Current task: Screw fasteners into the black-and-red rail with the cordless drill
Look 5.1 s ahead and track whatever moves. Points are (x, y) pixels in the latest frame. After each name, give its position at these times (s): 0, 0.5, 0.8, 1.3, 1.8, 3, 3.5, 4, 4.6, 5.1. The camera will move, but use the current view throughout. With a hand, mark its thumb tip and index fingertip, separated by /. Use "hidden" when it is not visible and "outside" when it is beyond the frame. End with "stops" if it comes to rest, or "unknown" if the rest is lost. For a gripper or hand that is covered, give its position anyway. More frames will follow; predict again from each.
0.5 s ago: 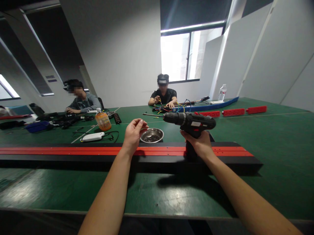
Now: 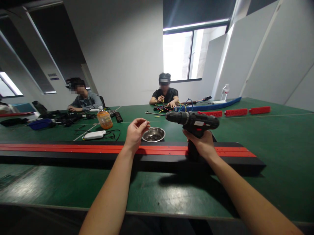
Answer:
black cordless drill: (197, 123) (197, 123) (197, 124) (197, 124) (197, 124) (197, 124) (198, 124) (213, 129) (202, 124) (185, 116)
small dark screw: (149, 123) (144, 119) (143, 115) (146, 115) (145, 114) (146, 113) (147, 115) (171, 146) stops
left hand: (149, 122)/(145, 122) (143, 118)/(139, 115) (143, 114)/(140, 111) (147, 113)/(144, 110) (147, 113)/(144, 110) (147, 112)/(144, 111) (155, 136)/(156, 138) (157, 136)/(155, 142) stops
right hand: (184, 131)/(186, 134) (184, 131)/(186, 133) (184, 131)/(186, 133) (184, 132)/(185, 132) (183, 132)/(185, 130) (183, 132)/(185, 131) (185, 132)/(187, 131) (212, 140)/(215, 138) (206, 135)/(212, 132) (194, 126)/(197, 119)

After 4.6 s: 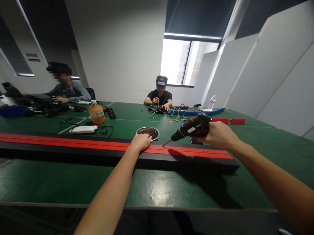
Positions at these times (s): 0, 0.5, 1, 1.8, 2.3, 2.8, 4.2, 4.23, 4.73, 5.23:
black cordless drill: (194, 128) (181, 119) (167, 116) (179, 118) (193, 119) (191, 127) stops
left hand: (151, 136)/(149, 140) (152, 137)/(149, 141) (152, 137)/(149, 141) (152, 136)/(147, 139) (152, 137)/(149, 141) (151, 139)/(151, 141) (148, 112)/(145, 109) stops
right hand: (197, 138)/(202, 135) (188, 129)/(191, 123) (176, 124)/(178, 116) (182, 129)/(189, 122) (184, 126)/(187, 128) (179, 132)/(182, 135) stops

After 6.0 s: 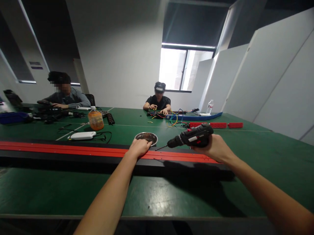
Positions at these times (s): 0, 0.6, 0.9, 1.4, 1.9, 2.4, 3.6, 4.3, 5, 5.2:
black cordless drill: (195, 137) (194, 136) (179, 126) (169, 125) (171, 125) hidden (191, 134) stops
small dark screw: (156, 150) (162, 158) (161, 160) (161, 161) (161, 160) hidden hidden hidden hidden hidden
left hand: (152, 142)/(147, 147) (152, 142)/(149, 146) (151, 142)/(148, 146) (151, 143)/(148, 146) (151, 143)/(149, 145) (150, 144)/(149, 146) (146, 120)/(143, 118) (147, 120)/(144, 118) stops
right hand: (193, 147)/(195, 144) (198, 146)/(200, 144) (189, 137)/(191, 131) (179, 132)/(178, 122) (179, 132)/(180, 123) unknown

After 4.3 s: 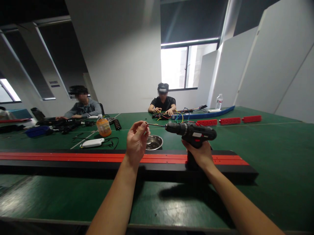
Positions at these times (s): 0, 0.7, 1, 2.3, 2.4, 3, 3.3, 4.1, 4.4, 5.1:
black cordless drill: (196, 134) (196, 134) (196, 134) (197, 135) (197, 135) (199, 141) (191, 137) (169, 124) (169, 124) (168, 126)
small dark screw: (147, 123) (147, 123) (147, 123) (148, 123) (148, 123) (162, 157) (162, 157) (164, 157) stops
left hand: (146, 125)/(144, 122) (147, 125)/(146, 123) (147, 125)/(145, 123) (145, 126)/(144, 126) (148, 129)/(147, 130) (157, 146)/(154, 150) stops
right hand: (183, 141)/(185, 142) (183, 141)/(185, 141) (183, 141)/(186, 142) (183, 142)/(186, 142) (183, 142)/(186, 142) (198, 151)/(203, 149) unknown

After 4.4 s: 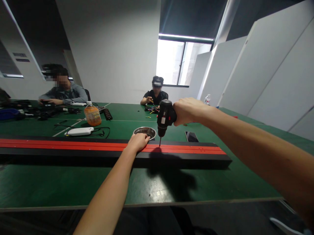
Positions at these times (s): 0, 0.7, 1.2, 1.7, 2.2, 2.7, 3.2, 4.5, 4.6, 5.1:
black cordless drill: (166, 116) (166, 118) (183, 123) (188, 126) stops
left hand: (150, 137)/(147, 141) (150, 137)/(146, 141) (149, 137)/(148, 140) (150, 137)/(145, 141) (150, 137)/(148, 140) (150, 137)/(144, 141) (149, 137)/(146, 141) (147, 139)/(150, 139) (147, 139)/(151, 138) (146, 122)/(145, 119)
right hand: (175, 124)/(174, 115) (173, 124)/(176, 116) (176, 130)/(178, 127) (177, 132)/(181, 136) stops

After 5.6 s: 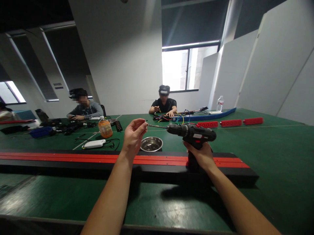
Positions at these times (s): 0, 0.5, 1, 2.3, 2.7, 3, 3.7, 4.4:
black cordless drill: (196, 135) (196, 135) (196, 136) (201, 141) (186, 130) (171, 126) (171, 126) (188, 134)
small dark screw: (147, 123) (148, 124) (148, 124) (167, 156) (166, 157) (165, 159) (165, 160) hidden
left hand: (147, 124)/(143, 121) (149, 125)/(145, 122) (146, 124)/(145, 124) (159, 149)/(157, 153) (157, 149)/(156, 152) (156, 148)/(155, 152) (156, 149)/(157, 150) (153, 143)/(154, 142)
right hand: (184, 143)/(187, 147) (184, 143)/(187, 148) (184, 142)/(187, 147) (203, 151)/(206, 148) (193, 140)/(196, 135) (180, 132)/(180, 125) (182, 134)/(182, 125) (178, 141)/(183, 143)

